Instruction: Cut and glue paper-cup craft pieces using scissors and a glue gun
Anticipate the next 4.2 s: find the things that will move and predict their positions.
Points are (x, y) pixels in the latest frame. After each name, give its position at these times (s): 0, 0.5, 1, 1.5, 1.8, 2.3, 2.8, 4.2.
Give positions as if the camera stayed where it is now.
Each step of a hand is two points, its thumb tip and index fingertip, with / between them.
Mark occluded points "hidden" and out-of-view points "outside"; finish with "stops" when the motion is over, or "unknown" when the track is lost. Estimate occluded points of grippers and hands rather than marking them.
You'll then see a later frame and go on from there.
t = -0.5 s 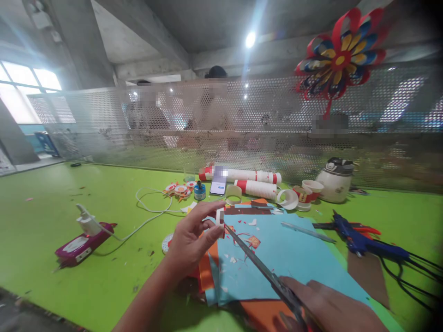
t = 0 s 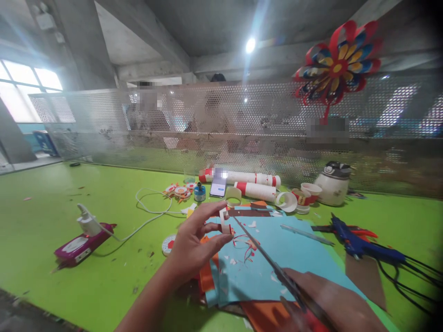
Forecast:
white paper cup base with red markings: (226, 222) (219, 217) (219, 219) (222, 222) (216, 221) (198, 208) (182, 203) (186, 202)
red and yellow handled scissors: hidden (298, 269) (293, 255) (295, 264) (300, 274) stops
left hand: (229, 235)/(226, 204) (218, 217)/(224, 203) (210, 208)/(222, 212) (215, 213)/(223, 213) (210, 212)/(218, 212) (191, 202)/(202, 197) (175, 197)/(184, 192) (177, 193)/(187, 199)

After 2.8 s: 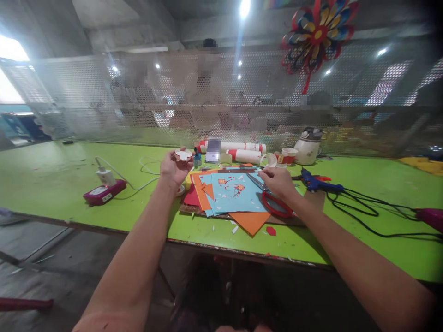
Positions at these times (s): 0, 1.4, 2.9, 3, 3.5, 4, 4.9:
white paper cup base with red markings: (183, 156) (187, 155) (228, 170) (226, 168) (225, 167) (219, 161) (224, 164)
blue hot glue gun: (314, 184) (314, 184) (313, 180) (311, 179) (325, 152) (252, 157) (252, 166)
left hand: (177, 151)/(184, 147) (178, 148)/(187, 152) (223, 164)/(231, 163) (222, 162)/(230, 160) (222, 158)/(225, 160) (213, 152)/(216, 154) (223, 156)/(224, 158)
right hand: (257, 173)/(259, 171) (255, 178)/(256, 176) (311, 183)/(312, 178) (312, 183)/(312, 178) (314, 160)/(315, 157) (256, 168)/(255, 176) (253, 175)/(254, 182)

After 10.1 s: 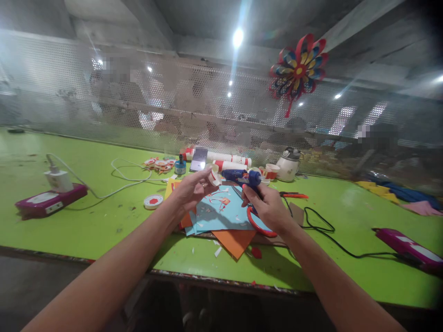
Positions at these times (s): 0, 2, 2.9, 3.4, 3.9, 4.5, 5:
white paper cup base with red markings: (215, 178) (207, 173) (209, 178) (210, 179) (209, 179) (211, 179) (213, 182)
blue hot glue gun: (244, 176) hidden (283, 200) stops
small red and white paper strip: hidden hidden hidden hidden (226, 190) (224, 180) (232, 177)
left hand: (212, 169)/(214, 172) (203, 165)/(207, 166) (207, 168)/(209, 171) (208, 168)/(210, 172) (208, 168)/(209, 172) (209, 169)/(212, 172) (210, 174)/(213, 176)
right hand: (243, 186)/(245, 198) (225, 190)/(225, 185) (227, 194)/(226, 189) (225, 196)/(224, 190) (223, 195)/(223, 191) (228, 184)/(228, 182) (236, 179)/(236, 179)

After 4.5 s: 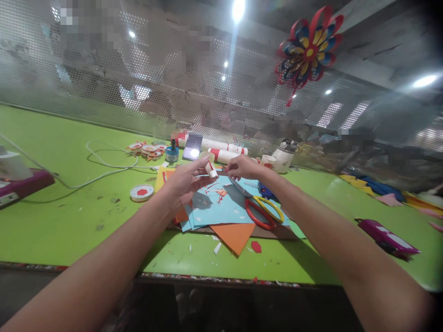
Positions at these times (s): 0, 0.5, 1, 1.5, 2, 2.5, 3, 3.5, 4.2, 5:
white paper cup base with red markings: (211, 170) (213, 173) (214, 176) (218, 174) (219, 175) (215, 176) (222, 178) (226, 179) (228, 182) (230, 184)
small red and white paper strip: (221, 171) (232, 168) (240, 173) (236, 170) (237, 173) (239, 174) (237, 174) (234, 174) (236, 172) (232, 179)
left hand: (209, 158)/(213, 162) (210, 163)/(213, 166) (212, 167)/(216, 169) (214, 166)/(218, 167) (214, 168)/(220, 168) (209, 169)/(214, 169) (218, 170)/(223, 171) (224, 171)/(228, 175) (226, 172)/(230, 176) (227, 174)/(233, 178)
right hand: (226, 175)/(225, 172) (237, 170)/(236, 170) (241, 175)/(239, 174) (240, 172)/(237, 167) (236, 172)/(236, 169) (239, 173)/(239, 170) (239, 174)/(239, 173) (236, 176)/(236, 174) (236, 175)/(236, 174) (234, 177)/(237, 183)

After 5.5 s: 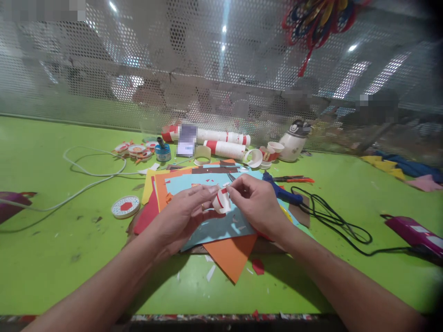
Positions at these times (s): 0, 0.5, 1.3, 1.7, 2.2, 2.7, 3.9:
white paper cup base with red markings: (221, 201) (221, 201) (221, 201) (220, 199) (207, 187) (196, 180) (203, 184)
small red and white paper strip: (225, 191) (225, 191) (226, 190) (224, 188) (213, 178) (202, 170) (212, 175)
left hand: (218, 188)/(223, 197) (219, 187)/(222, 197) (218, 187)/(224, 194) (217, 187)/(223, 194) (201, 176)/(207, 180) (191, 167)/(196, 171) (197, 174)/(203, 175)
right hand: (229, 189)/(231, 196) (228, 189)/(228, 195) (226, 192)/(224, 196) (224, 191)/(223, 194) (238, 167)/(240, 166) (223, 188)/(221, 181) (234, 182)/(236, 185)

